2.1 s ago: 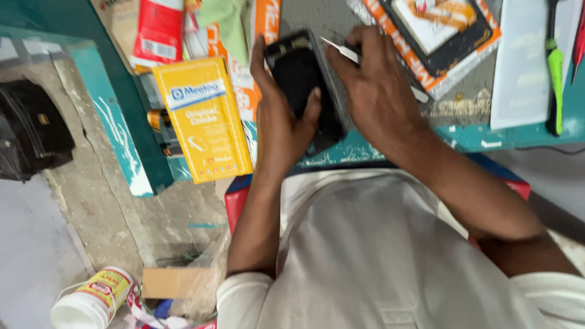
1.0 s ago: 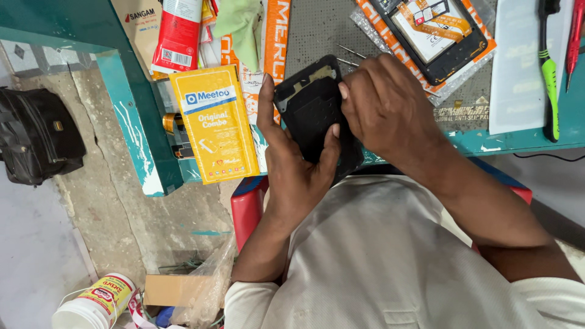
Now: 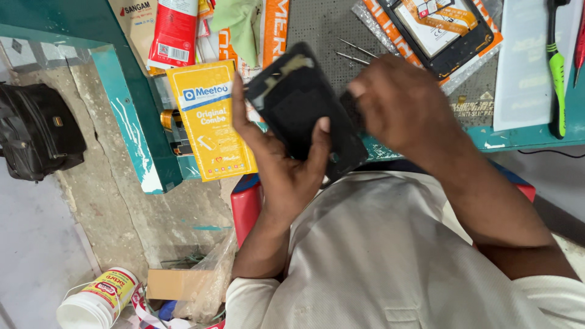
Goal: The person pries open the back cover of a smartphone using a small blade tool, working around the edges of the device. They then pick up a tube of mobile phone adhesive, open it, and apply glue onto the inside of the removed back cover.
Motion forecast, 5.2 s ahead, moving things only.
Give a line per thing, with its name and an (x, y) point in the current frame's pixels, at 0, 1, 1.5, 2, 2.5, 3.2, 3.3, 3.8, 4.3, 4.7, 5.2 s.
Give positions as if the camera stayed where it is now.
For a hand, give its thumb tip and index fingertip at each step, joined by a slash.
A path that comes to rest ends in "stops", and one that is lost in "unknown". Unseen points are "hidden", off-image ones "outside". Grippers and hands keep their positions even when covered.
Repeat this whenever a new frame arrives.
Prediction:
black phone back cover: (305, 110) (264, 93) (276, 95) (273, 86) (294, 82) (308, 76) (311, 74) (312, 97) (313, 102) (318, 113) (305, 104)
metal tweezers: (361, 55) (387, 68) stops
left hand: (323, 122)/(236, 85) (276, 95)/(191, 80) (289, 98)/(188, 95) (283, 87)/(189, 84) (289, 112)/(230, 84) (331, 124)/(333, 118) (327, 126)/(328, 112) (306, 115)/(293, 99) (328, 123)/(295, 98) (330, 131)/(317, 119) (322, 125)/(292, 103)
right hand: (353, 81)/(367, 84) (358, 138)/(360, 133) (335, 146)/(336, 159) (358, 143)/(364, 140) (339, 145)/(339, 145) (347, 131)/(343, 127) (352, 127)/(347, 127) (361, 143)/(367, 146) (356, 124)/(354, 114) (361, 124)/(359, 121) (358, 139)/(364, 133)

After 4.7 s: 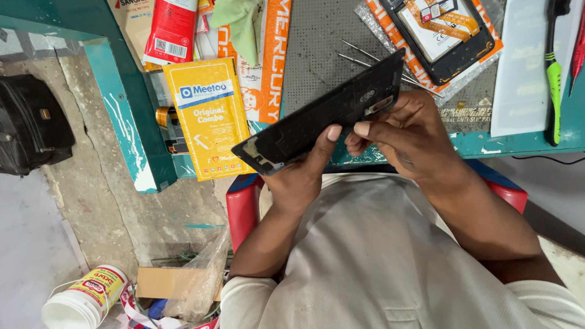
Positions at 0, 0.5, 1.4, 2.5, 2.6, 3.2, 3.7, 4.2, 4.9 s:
black phone back cover: (320, 113) (307, 104) (360, 68) (372, 81) (370, 79) (369, 61) (376, 78) (348, 107) (284, 104)
left hand: (331, 132)/(318, 119) (324, 125)/(293, 102) (265, 104)/(288, 90) (285, 80)/(283, 75) (273, 75)/(283, 73) (312, 85)/(313, 91) (300, 75)/(297, 78) (290, 61)/(291, 67) (253, 93)/(265, 57)
right hand: (363, 126)/(361, 122) (359, 140)/(365, 135) (391, 94)/(391, 94) (389, 109)/(392, 109) (393, 107)/(394, 108) (371, 120)/(369, 95) (373, 124)/(370, 107) (364, 143)/(365, 137) (479, 72)/(490, 77)

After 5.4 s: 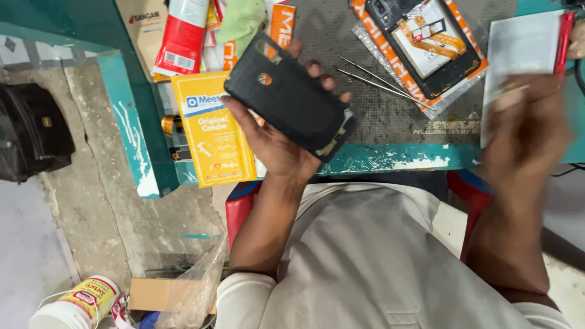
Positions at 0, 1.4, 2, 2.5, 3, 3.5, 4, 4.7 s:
black phone back cover: (290, 97) (310, 103) (306, 101) (254, 90) (267, 91) (310, 109) (315, 111) (344, 84)
metal tweezers: (384, 83) (384, 83) (384, 83) (384, 83) (384, 83) (384, 83) (382, 75) (515, 12)
green and black toothbrush: (512, 90) (370, 92) (348, 78) (312, 154) (423, 120) (553, 58) (560, 69) (560, 69)
left hand: (218, 103)/(295, 49) (253, 129)/(307, 57) (246, 124)/(310, 63) (181, 119)/(225, 44) (188, 104)/(235, 51) (248, 101)/(287, 60) (290, 109)/(255, 77) (335, 93)/(305, 60)
right hand: (499, 111)/(501, 95) (371, 105)/(346, 85) (381, 108)/(362, 87) (340, 170)/(317, 157) (410, 131)/(398, 111) (556, 80)/(559, 54) (392, 109)/(388, 92) (520, 57)/(526, 46)

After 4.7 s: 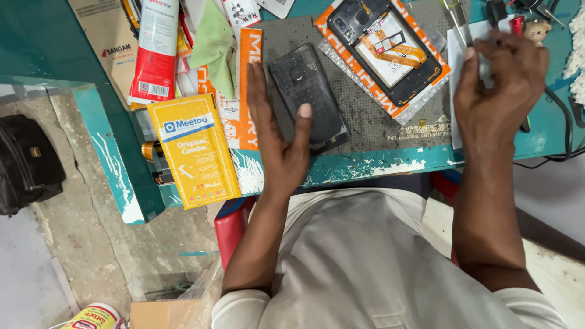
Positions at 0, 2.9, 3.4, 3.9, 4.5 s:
metal tweezers: (460, 23) (464, 54) stops
green and black toothbrush: (498, 18) (379, 82) (374, 61) (500, 85) (508, 67)
right hand: (478, 60)/(481, 51) (382, 81)/(377, 75) (384, 77)/(378, 60) (493, 99)/(493, 84) (406, 93)/(419, 76)

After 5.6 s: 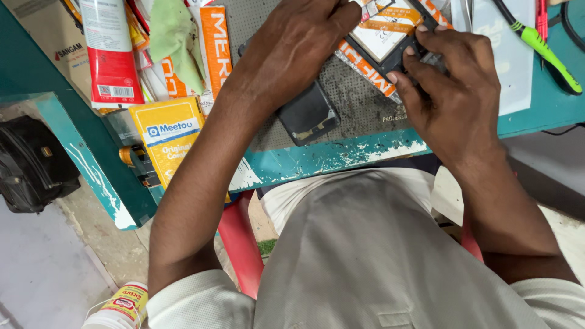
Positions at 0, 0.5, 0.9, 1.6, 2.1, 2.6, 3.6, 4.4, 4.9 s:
red and white glue tube: (112, 51) (112, 51) (112, 51) (112, 51) (112, 51) (112, 51) (41, 44) (306, 160) (311, 150)
left hand: (336, 34)/(344, 17) (323, 26)/(320, 22) (237, 84)/(246, 76) (227, 173)/(233, 164) (263, 180)/(259, 173) (300, 220)/(291, 184) (68, 61)/outside (219, 169)/(239, 145) (227, 156)/(231, 112)
right hand: (401, 80)/(410, 58) (401, 84)/(409, 63) (418, 77)/(415, 60) (308, 156)/(299, 148) (261, 179)/(253, 172) (292, 177)/(301, 171) (520, 153)/(541, 139) (350, 182)/(334, 160) (354, 167)/(347, 140)

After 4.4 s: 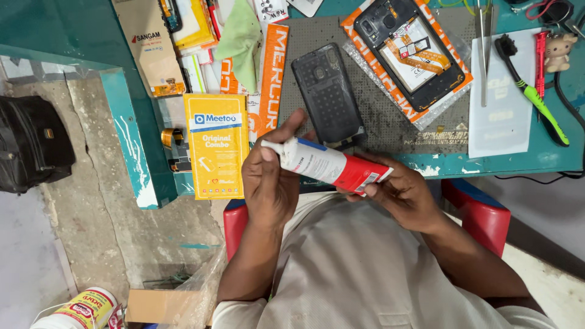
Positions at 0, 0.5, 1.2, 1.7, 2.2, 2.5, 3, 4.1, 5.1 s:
black phone back cover: (327, 94) (327, 94) (327, 94) (335, 92) (304, 88) (274, 101) (323, 101) (330, 100) (328, 113)
red and white glue tube: (331, 166) (335, 159) (444, 119) (462, 118) (453, 121) (451, 115) (413, 162) (407, 160) (419, 145)
left hand: (266, 153)/(286, 135) (276, 141)/(283, 106) (304, 104)/(281, 93) (363, 124)/(294, 62) (324, 118)/(304, 94) (286, 135)/(320, 112) (297, 150)/(328, 109) (301, 165)/(333, 104) (302, 168)/(333, 105)
right hand: (371, 191)/(358, 169) (373, 180)/(369, 155) (467, 157)/(467, 139) (478, 158)/(479, 134) (487, 154)/(475, 129) (471, 162)/(474, 136) (454, 190)/(476, 178) (458, 185)/(479, 173) (469, 176)/(488, 168)

